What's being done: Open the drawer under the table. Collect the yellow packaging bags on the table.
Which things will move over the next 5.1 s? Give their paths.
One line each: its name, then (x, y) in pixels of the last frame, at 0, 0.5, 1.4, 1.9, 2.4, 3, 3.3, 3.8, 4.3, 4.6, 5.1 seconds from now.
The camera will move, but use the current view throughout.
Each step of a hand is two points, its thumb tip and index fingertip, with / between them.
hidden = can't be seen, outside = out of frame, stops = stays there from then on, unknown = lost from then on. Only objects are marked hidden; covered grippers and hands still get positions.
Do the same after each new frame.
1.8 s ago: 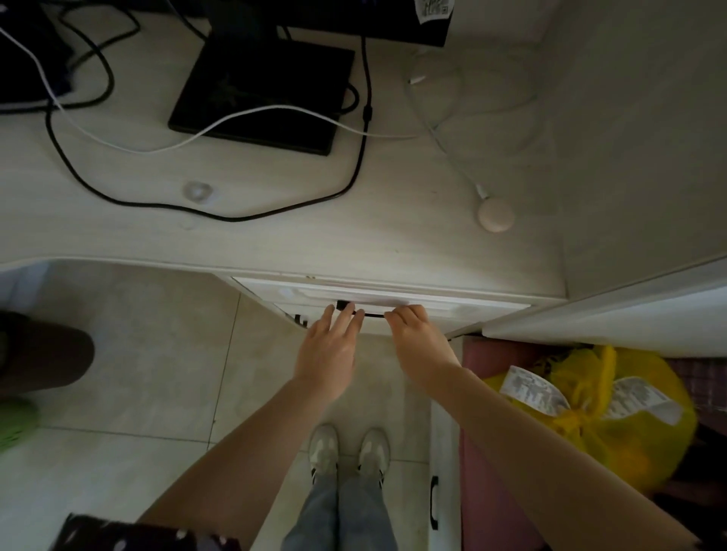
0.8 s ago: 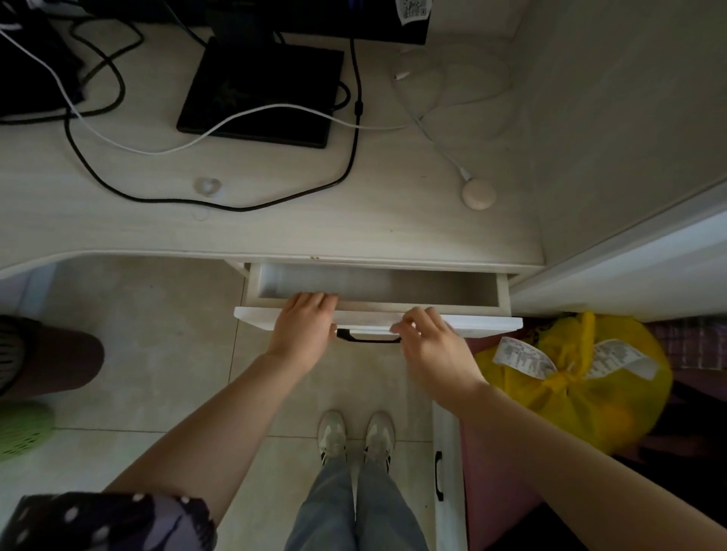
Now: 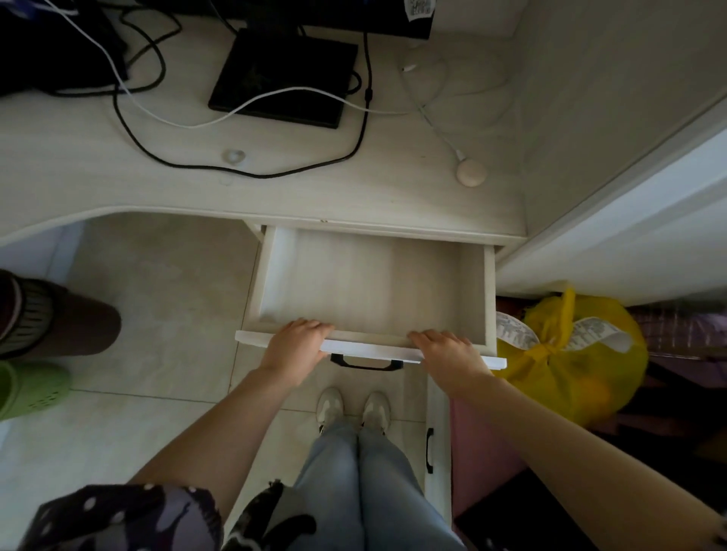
white drawer with black handle: (375, 298) (369, 324) (274, 323) (274, 323) hidden hidden hidden hidden hidden hidden hidden
left hand: (324, 347)/(333, 322) (316, 381)/(327, 353) (6, 408)/(14, 385) outside outside outside outside outside outside outside outside
right hand: (430, 362)/(409, 330) (420, 396)/(407, 369) (98, 341)/(102, 328) outside outside outside outside outside outside outside outside

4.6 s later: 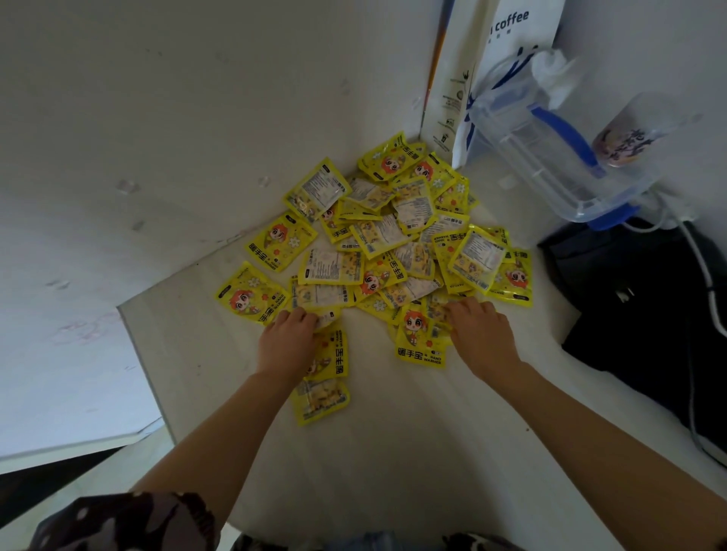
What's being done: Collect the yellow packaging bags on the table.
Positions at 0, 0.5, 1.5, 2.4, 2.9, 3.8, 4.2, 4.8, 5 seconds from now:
bunch of yellow snack packets: (318, 324) (297, 312) (320, 348) (315, 359) (302, 390) (316, 367) (317, 352) (338, 402) (342, 429)
bunch of yellow snack packets: (446, 314) (458, 303) (463, 334) (463, 351) (436, 336) (430, 336) (441, 340) (451, 374) (451, 404)
left hand: (315, 334)/(312, 324) (298, 317)/(287, 322) (320, 355)/(319, 323) (317, 369)/(302, 347) (316, 378)/(309, 376) (319, 354)/(312, 357) (320, 342)/(312, 342) (335, 396)/(334, 384) (338, 421)/(340, 407)
right hand: (462, 328)/(457, 314) (473, 315)/(473, 311) (462, 329)/(462, 307) (466, 354)/(476, 334) (433, 337)/(440, 332) (425, 330)/(438, 332) (440, 336)/(449, 336) (457, 368)/(459, 360) (458, 400)/(458, 389)

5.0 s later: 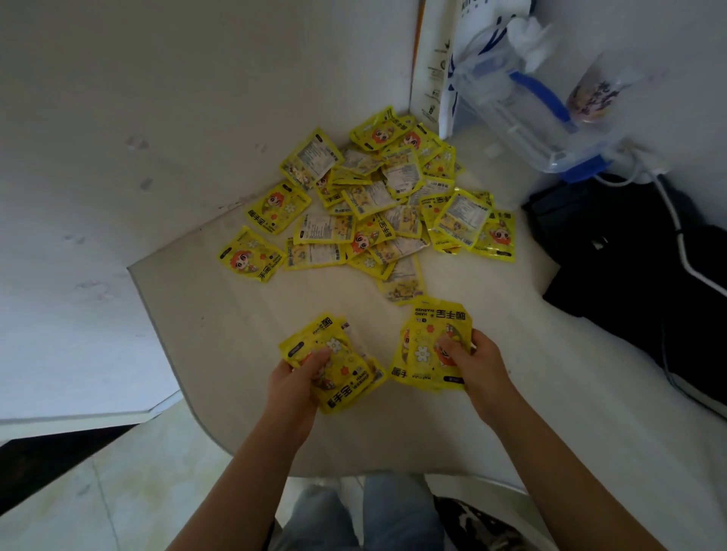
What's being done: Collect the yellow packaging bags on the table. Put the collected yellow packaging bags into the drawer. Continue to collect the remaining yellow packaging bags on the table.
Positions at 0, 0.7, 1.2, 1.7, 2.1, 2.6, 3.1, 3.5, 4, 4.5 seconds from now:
bunch of yellow snack packets: (332, 362) (343, 544) outside outside outside outside outside outside outside outside
bunch of yellow snack packets: (435, 344) outside outside outside outside outside outside outside outside outside
left hand: (328, 355)/(330, 345) (350, 511)/(353, 509) outside outside outside outside outside outside outside outside
right hand: (440, 337)/(441, 330) outside outside outside outside outside outside outside outside outside

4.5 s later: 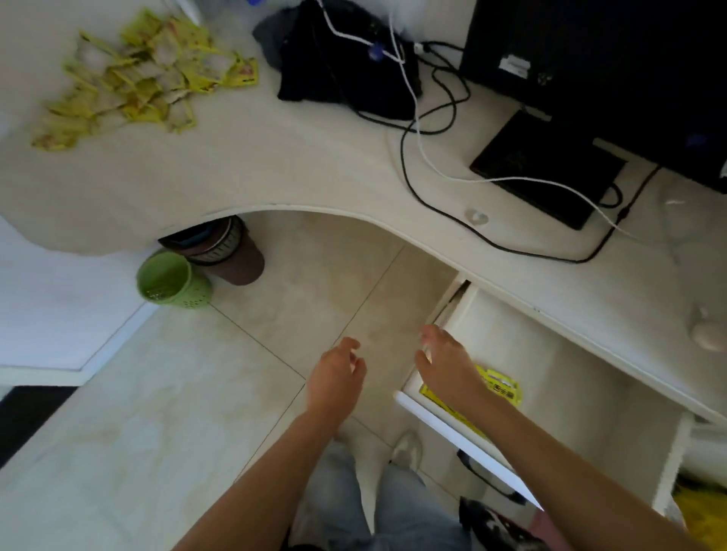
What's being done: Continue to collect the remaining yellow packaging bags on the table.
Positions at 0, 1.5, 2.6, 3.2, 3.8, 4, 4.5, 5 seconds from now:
bunch of yellow snack packets: (57, 139) (57, 139) (73, 138) (74, 140) (78, 129) (98, 119) (118, 117) (118, 125)
bunch of yellow snack packets: (94, 94) (94, 94) (97, 95) (105, 105) (104, 98) (142, 99) (176, 116) (168, 116)
left hand: (360, 354)/(359, 342) (63, 201)/(70, 200) (58, 136)/(67, 113) (62, 142)/(69, 121) (69, 127)/(69, 120) (85, 118)/(94, 108) (104, 115)/(106, 102) (104, 122)/(108, 111)
right hand: (420, 350)/(422, 334) (136, 160)/(144, 159) (101, 88)/(108, 85) (112, 109)/(112, 94) (105, 96)/(111, 92) (136, 96)/(148, 89) (172, 108)/(194, 105) (162, 110)/(186, 105)

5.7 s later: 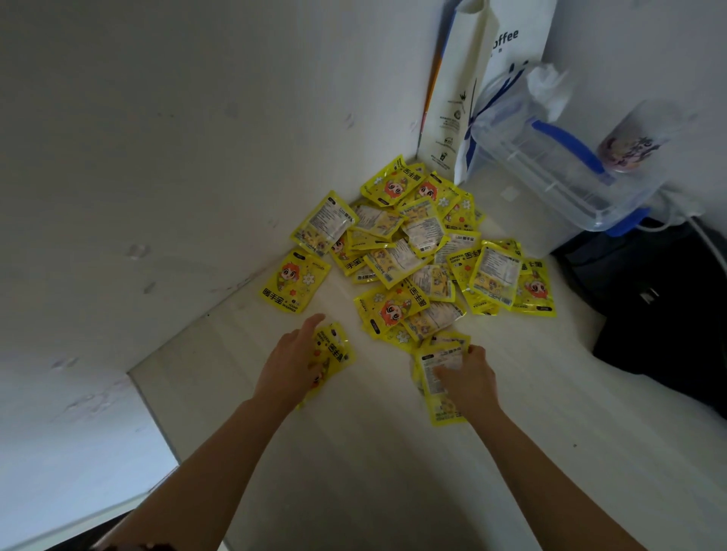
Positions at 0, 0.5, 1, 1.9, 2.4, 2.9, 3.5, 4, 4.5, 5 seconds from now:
bunch of yellow snack packets: (324, 354) (310, 350) (297, 295) (305, 293) (318, 327) (314, 329) (312, 327) (312, 328) (314, 342) (331, 387)
bunch of yellow snack packets: (444, 381) (460, 379) (417, 327) (413, 322) (436, 343) (425, 320) (400, 328) (404, 328) (411, 332) (450, 383)
left hand: (318, 364)/(323, 316) (311, 348)/(299, 323) (299, 298)/(288, 282) (304, 289)/(287, 277) (319, 325)/(302, 314) (312, 322)/(294, 311) (311, 317)/(297, 311) (308, 320)/(294, 314) (311, 335)/(298, 329) (337, 379)/(324, 363)
right hand: (440, 367)/(462, 356) (458, 361)/(470, 361) (409, 307)/(427, 306) (407, 305)/(428, 301) (434, 328)/(449, 328) (424, 315)/(434, 295) (403, 318)/(383, 300) (401, 326)/(398, 311) (407, 330)/(412, 300) (443, 368)/(450, 351)

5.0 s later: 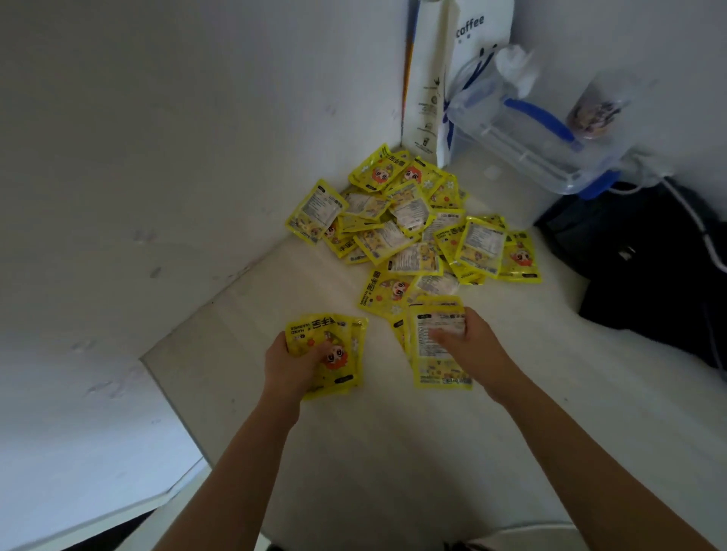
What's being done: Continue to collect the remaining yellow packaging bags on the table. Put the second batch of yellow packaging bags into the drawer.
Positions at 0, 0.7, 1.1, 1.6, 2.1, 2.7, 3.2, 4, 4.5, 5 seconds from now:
bunch of yellow snack packets: (327, 354) outside outside outside outside outside outside outside outside outside
bunch of yellow snack packets: (438, 343) outside outside hidden hidden outside outside outside outside outside
left hand: (332, 346)/(319, 334) outside/(419, 524) outside outside outside outside outside outside outside outside
right hand: (430, 329)/(437, 315) outside outside outside outside outside outside outside outside outside

